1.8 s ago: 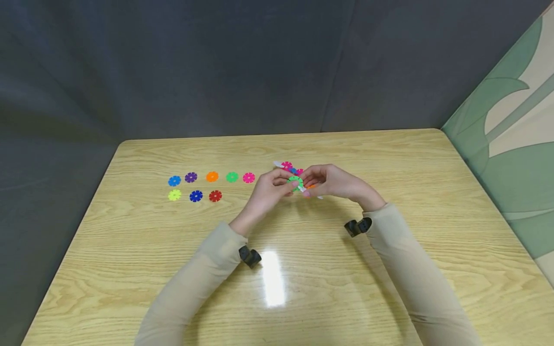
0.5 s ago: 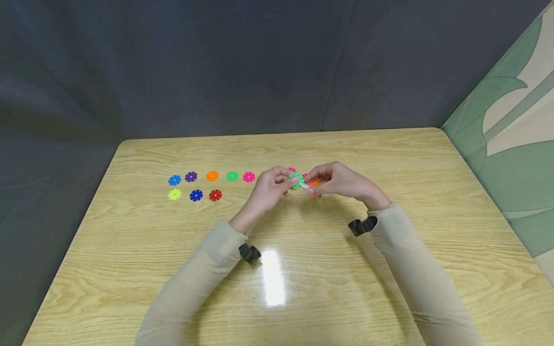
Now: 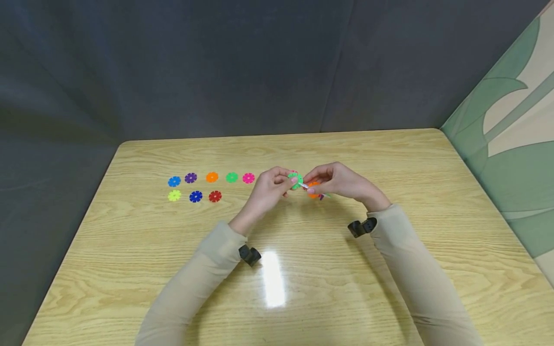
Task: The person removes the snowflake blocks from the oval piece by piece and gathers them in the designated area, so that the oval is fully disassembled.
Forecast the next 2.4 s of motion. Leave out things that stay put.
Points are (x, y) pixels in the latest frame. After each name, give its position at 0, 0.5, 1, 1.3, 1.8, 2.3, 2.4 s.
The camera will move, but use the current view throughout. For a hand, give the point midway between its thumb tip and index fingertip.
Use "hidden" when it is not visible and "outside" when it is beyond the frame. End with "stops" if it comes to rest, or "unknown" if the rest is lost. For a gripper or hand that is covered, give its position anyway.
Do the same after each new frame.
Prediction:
green snowflake block: (295, 181) (296, 180) (296, 181) (296, 180) (295, 182) (289, 180) (283, 180)

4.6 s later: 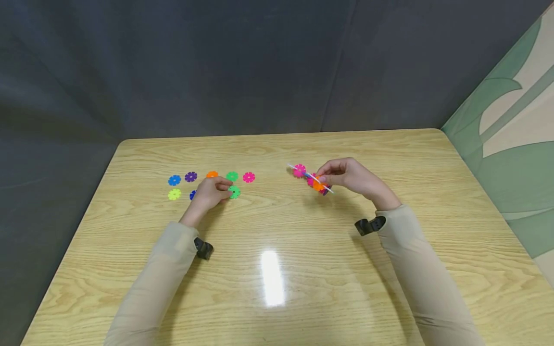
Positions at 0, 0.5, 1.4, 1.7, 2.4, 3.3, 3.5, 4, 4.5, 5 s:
chain of interlocked snowflake blocks: (311, 180) (311, 179) (311, 180) (311, 180) (309, 184) (302, 181) (307, 183) (313, 188) (315, 191) (312, 196)
white snowflake block: (313, 178) (313, 178) (309, 178) (308, 178) (300, 181) (296, 176) (299, 177) (299, 181) stops
orange snowflake block: (319, 185) (318, 184) (315, 185) (314, 185) (307, 188) (303, 185) (307, 185) (309, 187) (313, 191) (312, 194)
white snowflake block: (327, 188) (328, 188) (325, 189) (324, 190) (317, 193) (311, 193) (316, 190) (320, 192) (324, 191) (324, 194)
left hand: (238, 189) (237, 188) (255, 176) (277, 173) (306, 179) (306, 177) (306, 177) (308, 181) (314, 187) (312, 188)
right hand: (324, 179) (324, 179) (320, 180) (318, 179) (313, 182) (310, 182) (312, 180) (314, 182) (315, 185) (317, 188)

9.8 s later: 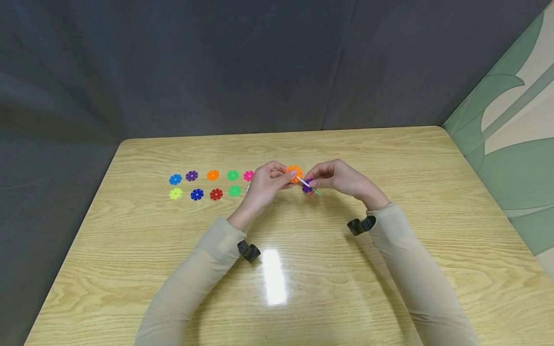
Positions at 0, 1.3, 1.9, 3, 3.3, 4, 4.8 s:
orange snowflake block: (294, 174) (274, 168) (269, 172) stops
white snowflake block: (304, 183) (316, 172) (317, 170) (311, 174) (309, 174) (304, 171) (305, 168)
left hand: (299, 173) (280, 168) (273, 171) (280, 164) (295, 161) (314, 170) (315, 167)
right hand: (315, 183) (326, 174) (327, 174) (322, 176) (319, 176) stops

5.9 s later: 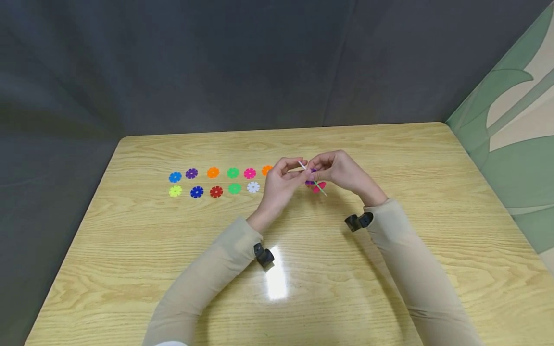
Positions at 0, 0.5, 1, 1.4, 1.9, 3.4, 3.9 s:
white snowflake block: (303, 166) (302, 169) (300, 167) (287, 159) (276, 170) (271, 184) (273, 186)
left hand: (313, 166) (311, 168) (311, 167) (296, 158) (282, 169) (275, 181) (287, 170)
right hand: (314, 175) (314, 176) (312, 175) (317, 175) (321, 170) stops

